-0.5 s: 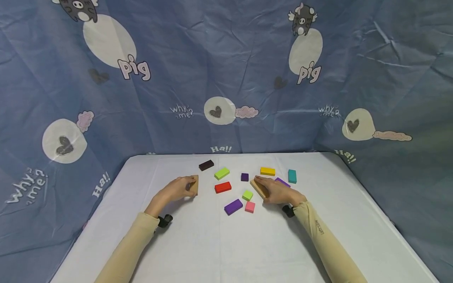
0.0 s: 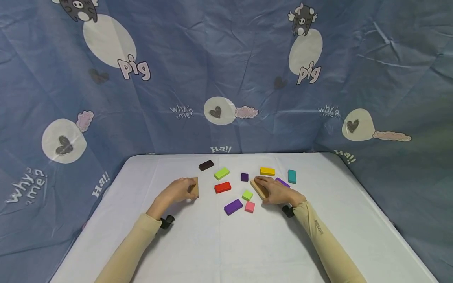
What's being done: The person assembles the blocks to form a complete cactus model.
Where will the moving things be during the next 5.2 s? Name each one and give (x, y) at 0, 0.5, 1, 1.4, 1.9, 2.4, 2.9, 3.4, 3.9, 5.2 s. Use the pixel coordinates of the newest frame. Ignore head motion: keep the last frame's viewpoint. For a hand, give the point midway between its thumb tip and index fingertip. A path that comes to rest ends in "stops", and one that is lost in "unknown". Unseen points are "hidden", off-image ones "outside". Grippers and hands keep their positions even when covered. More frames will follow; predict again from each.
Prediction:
long natural wood block: (195, 187) (198, 197) (202, 207) (214, 225) (240, 236) (253, 234) (256, 234) stops
long natural wood block: (259, 189) (259, 190) (259, 190) (259, 189) (259, 189) (258, 189) (258, 189) (259, 189) (261, 191) (253, 198)
left hand: (191, 191) (192, 204) (196, 216) (209, 234) (236, 244) (249, 242) (253, 241) (251, 243) stops
right hand: (253, 191) (253, 191) (253, 191) (254, 191) (254, 191) (254, 191) (254, 190) (255, 190) (256, 191) (247, 198)

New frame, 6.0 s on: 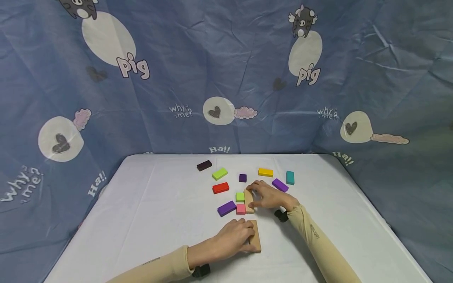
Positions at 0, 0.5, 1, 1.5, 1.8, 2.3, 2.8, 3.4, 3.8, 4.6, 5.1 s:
left hand: (250, 244) (251, 243) (250, 241) (251, 235) stops
right hand: (243, 198) (243, 199) (243, 202) (244, 200) (247, 197) (249, 191) (248, 190) (241, 190) (236, 194) (236, 194) (237, 190)

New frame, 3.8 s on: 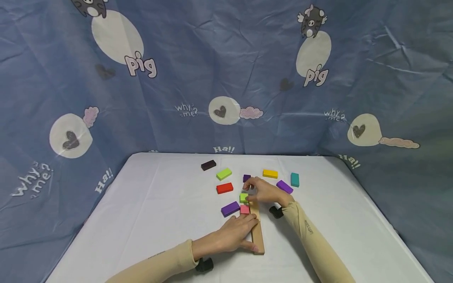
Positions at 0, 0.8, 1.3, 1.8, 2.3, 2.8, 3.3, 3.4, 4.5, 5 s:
small lime green cube: (244, 198) (244, 195) (246, 191) (251, 190) stops
right hand: (241, 194) (240, 194) (241, 190) (246, 189) (247, 190) (247, 192) (248, 193) (248, 192) (275, 180) (279, 182)

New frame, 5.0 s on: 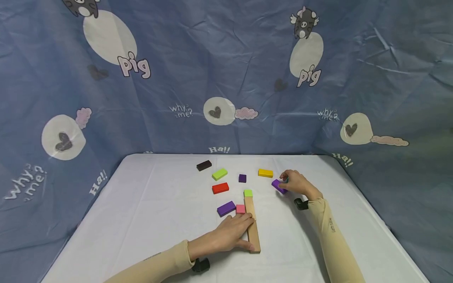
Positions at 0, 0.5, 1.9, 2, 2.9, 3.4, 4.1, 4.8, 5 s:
purple rectangular block: (280, 186) (278, 185) (270, 192) (268, 194) (262, 199) stops
right hand: (275, 182) (274, 186) (266, 194) (264, 195) (257, 200) (255, 202) (254, 202) (256, 194) (260, 189)

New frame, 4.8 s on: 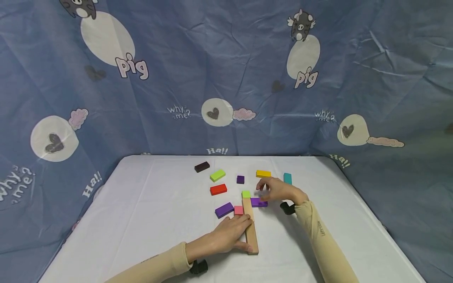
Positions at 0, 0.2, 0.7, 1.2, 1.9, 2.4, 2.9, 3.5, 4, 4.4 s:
teal rectangular block: (287, 178) (287, 178) (287, 178) (287, 178) (288, 179) (288, 179) (287, 180) (283, 182) (276, 186) (272, 186)
right hand: (254, 195) (258, 189) (269, 178) (280, 172) (285, 176) (284, 178) (284, 179) (280, 182) (273, 185) (269, 186)

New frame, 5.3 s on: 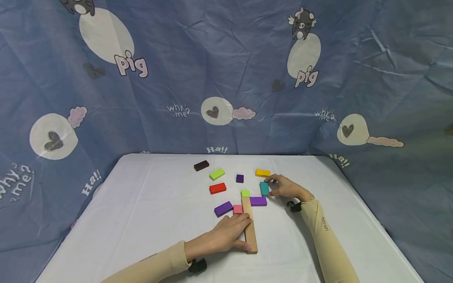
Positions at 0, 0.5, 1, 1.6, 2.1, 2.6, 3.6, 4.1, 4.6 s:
right hand: (261, 188) (260, 189) (259, 190) (259, 189) (262, 181) (265, 179) (263, 168) (259, 169) (260, 171)

